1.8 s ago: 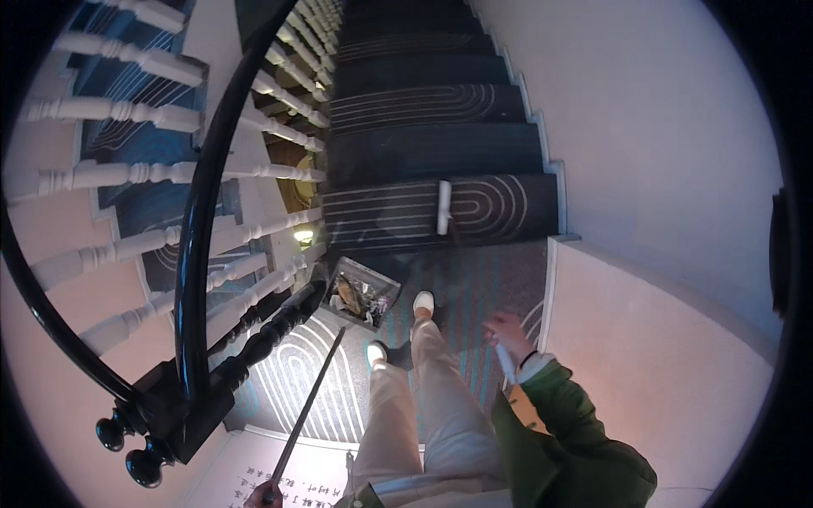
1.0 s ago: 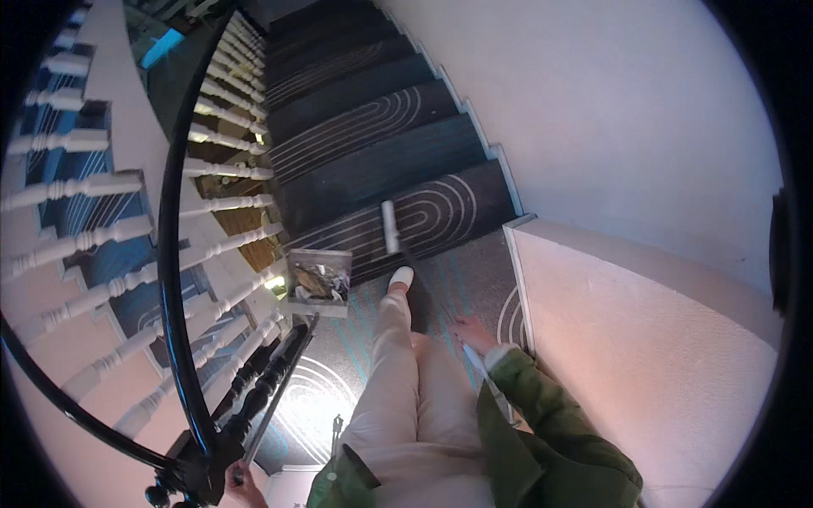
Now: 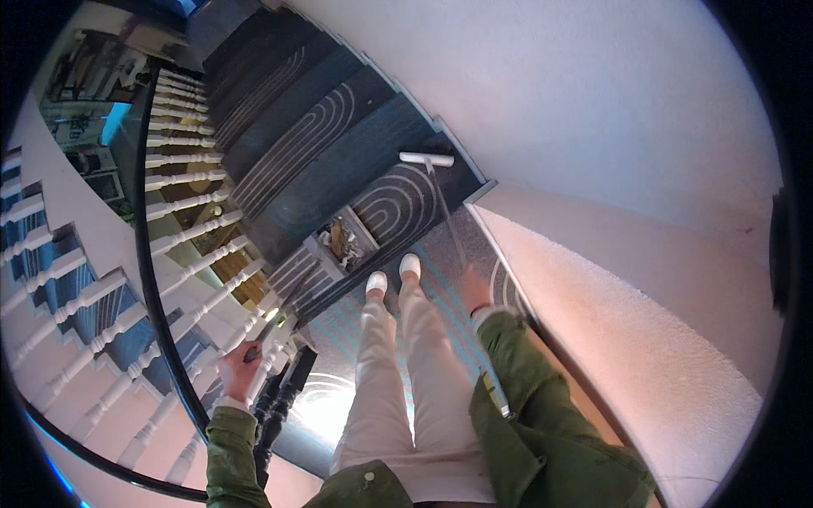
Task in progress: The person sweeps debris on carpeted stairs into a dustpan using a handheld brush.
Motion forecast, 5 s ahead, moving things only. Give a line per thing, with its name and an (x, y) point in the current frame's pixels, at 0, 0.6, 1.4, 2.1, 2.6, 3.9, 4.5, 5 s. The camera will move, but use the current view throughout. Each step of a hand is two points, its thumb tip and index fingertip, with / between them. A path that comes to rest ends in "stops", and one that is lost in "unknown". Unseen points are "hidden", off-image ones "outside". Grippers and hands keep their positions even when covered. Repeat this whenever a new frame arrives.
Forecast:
gray long-handled dustpan: (340, 244) (342, 246) (330, 248) (271, 297) (262, 303) (244, 297) (192, 173) (226, 172)
white long-handled brush: (427, 160) (408, 204) (345, 237) (297, 274) (388, 224) (280, 221) (237, 239) (310, 144)
left hand: (258, 355)/(256, 346) (304, 324)/(299, 318) (293, 314)/(288, 308) (242, 360)/(238, 357) (229, 369)/(226, 364) (209, 379)/(206, 375) (187, 323)/(191, 323) (183, 293)/(183, 294)
right hand: (465, 276)/(471, 269) (416, 316)/(420, 315) (418, 350)/(419, 348) (345, 371)/(351, 365) (394, 322)/(397, 328) (355, 340)/(357, 344) (286, 272)/(287, 275) (386, 206)/(388, 212)

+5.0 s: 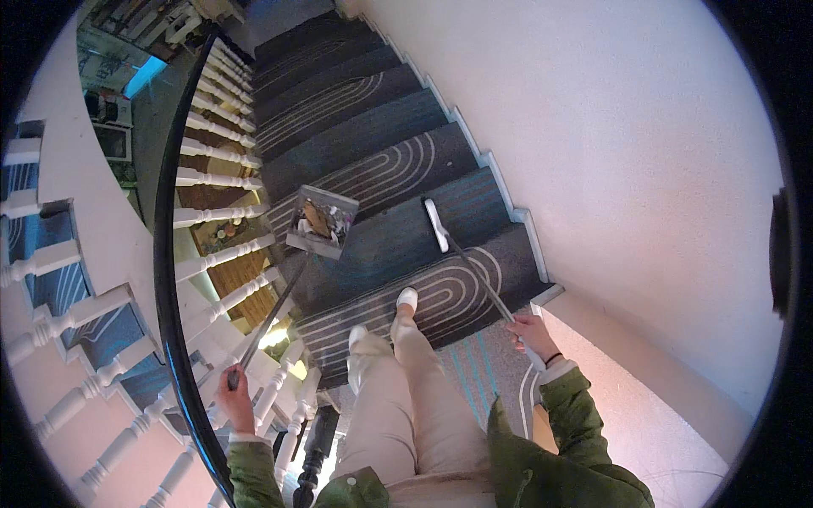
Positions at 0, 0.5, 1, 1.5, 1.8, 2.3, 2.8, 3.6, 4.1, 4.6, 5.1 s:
gray long-handled dustpan: (321, 222) (373, 261) (371, 262) (362, 260) (356, 262) (311, 277) (274, 288) (261, 285) (252, 200) (246, 109) (255, 112)
white long-handled brush: (436, 225) (451, 224) (508, 203) (392, 237) (491, 189) (334, 251) (374, 253) (301, 266) (338, 176) (276, 207) (317, 172)
left hand: (238, 370)/(237, 369) (298, 327)/(296, 320) (311, 324)/(307, 317) (314, 327)/(310, 320) (278, 343)/(274, 337) (253, 352)/(251, 346) (227, 355)/(223, 350) (234, 349)/(231, 344) (201, 325)/(203, 329) (183, 249)/(186, 252) (175, 236)/(175, 240)
right hand: (511, 326)/(511, 331) (434, 335)/(441, 334) (489, 297)/(495, 299) (448, 362)/(449, 361) (483, 275)/(487, 279) (413, 369)/(419, 361) (361, 358)/(365, 357) (355, 359)/(355, 361) (383, 268)/(387, 274) (327, 255)/(333, 256) (354, 254)/(354, 260)

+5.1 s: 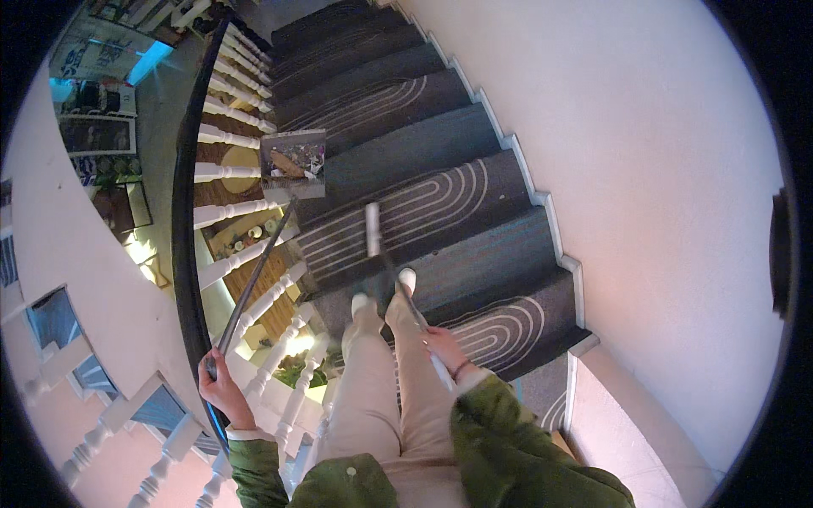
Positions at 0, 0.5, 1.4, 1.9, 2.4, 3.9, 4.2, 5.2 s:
gray long-handled dustpan: (293, 165) (368, 193) (430, 211) (439, 207) (441, 205) (336, 244) (329, 238) (267, 106)
white long-handled brush: (372, 230) (451, 216) (460, 195) (506, 189) (507, 193) (406, 213) (362, 194) (330, 166)
left hand: (215, 353)/(216, 353) (270, 300)/(266, 291) (361, 276)/(359, 268) (372, 270)/(369, 262) (390, 249)/(385, 241) (257, 316)/(253, 312) (249, 317)/(244, 314) (211, 231)/(212, 234)
right hand: (418, 334)/(417, 339) (508, 298)/(507, 306) (489, 326)/(484, 326) (499, 292)/(499, 298) (467, 291)/(472, 294) (403, 321)/(409, 321) (443, 322)/(444, 322) (401, 200)/(404, 204)

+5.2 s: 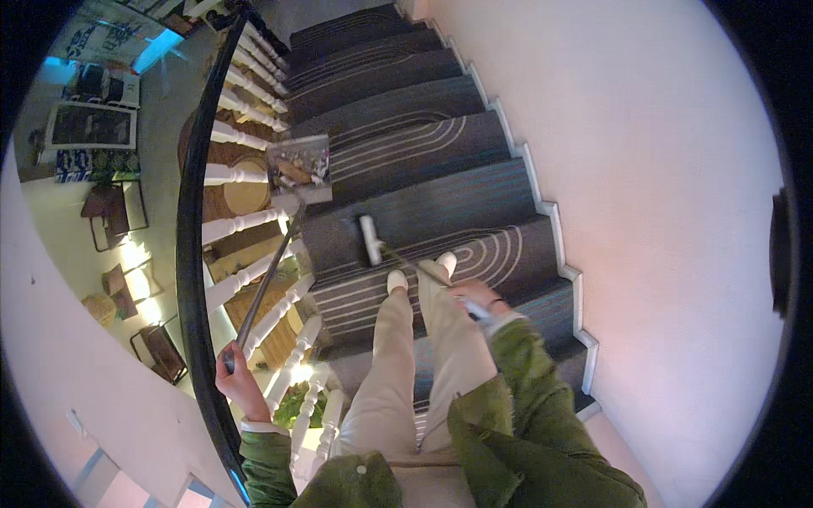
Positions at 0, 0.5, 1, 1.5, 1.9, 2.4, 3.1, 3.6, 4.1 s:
gray long-handled dustpan: (300, 170) (372, 203) (408, 207) (417, 205) (412, 209) (345, 233) (348, 183) (281, 73) (285, 73)
white long-handled brush: (370, 240) (496, 167) (436, 204) (495, 195) (482, 175) (376, 220) (469, 175) (336, 145) (366, 135)
left hand: (236, 347)/(236, 345) (278, 298)/(273, 291) (361, 263)/(357, 254) (389, 260)/(382, 252) (339, 279)/(335, 270) (272, 305)/(268, 301) (241, 303)/(238, 305) (239, 237)/(245, 244) (236, 207)/(237, 211)
right hand: (451, 296)/(453, 299) (544, 283)/(546, 284) (452, 316)/(457, 315) (474, 296)/(477, 300) (513, 295)/(512, 298) (404, 326)/(409, 325) (476, 263)/(480, 268) (403, 205)/(405, 210) (444, 158)/(448, 162)

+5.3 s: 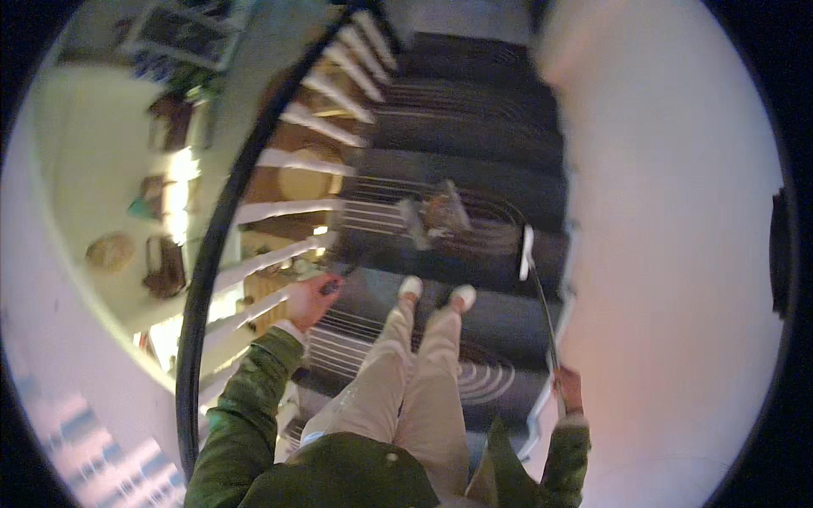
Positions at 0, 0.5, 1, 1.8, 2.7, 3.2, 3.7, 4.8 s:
gray long-handled dustpan: (434, 213) (479, 262) (478, 264) (457, 249) (358, 230) (350, 226) (346, 223) (395, 104)
white long-handled brush: (526, 253) (494, 265) (561, 288) (547, 284) (406, 237) (457, 261) (501, 235) (412, 152)
left hand: (349, 287)/(347, 277) (411, 292)/(410, 285) (418, 298)/(417, 289) (411, 302)/(409, 293) (294, 261)/(294, 254) (298, 271)/(298, 263) (288, 266)/(289, 259) (276, 213)/(276, 216)
right hand: (562, 377)/(560, 379) (449, 354)/(449, 356) (492, 359)/(494, 363) (485, 351)/(486, 351) (384, 335)/(381, 336) (422, 333)/(418, 336) (470, 335)/(466, 342) (420, 242)/(418, 241)

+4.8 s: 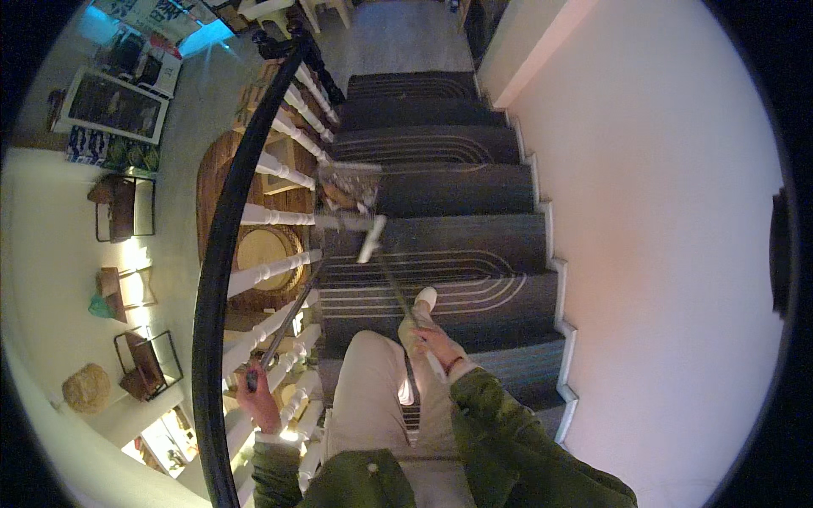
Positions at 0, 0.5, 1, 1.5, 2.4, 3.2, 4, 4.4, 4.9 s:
gray long-handled dustpan: (347, 196) (339, 155) (364, 156) (417, 211) (440, 233) (435, 231) (362, 226) (343, 208) (345, 91)
white long-handled brush: (372, 240) (413, 238) (343, 249) (487, 227) (527, 228) (530, 224) (466, 239) (401, 169) (335, 174)
left hand: (253, 371)/(253, 372) (240, 318)/(241, 323) (242, 290)/(241, 292) (307, 276)/(304, 269) (380, 275)/(379, 266) (359, 274)/(354, 269) (292, 271)/(292, 263) (252, 260)/(248, 256) (265, 200)/(264, 205)
right hand: (412, 339)/(408, 337) (481, 314)/(479, 320) (395, 330)/(397, 333) (529, 328)/(528, 333) (514, 328)/(516, 329) (512, 307)/(513, 309) (437, 330)/(440, 330) (427, 300)/(425, 303) (364, 243)/(361, 245)

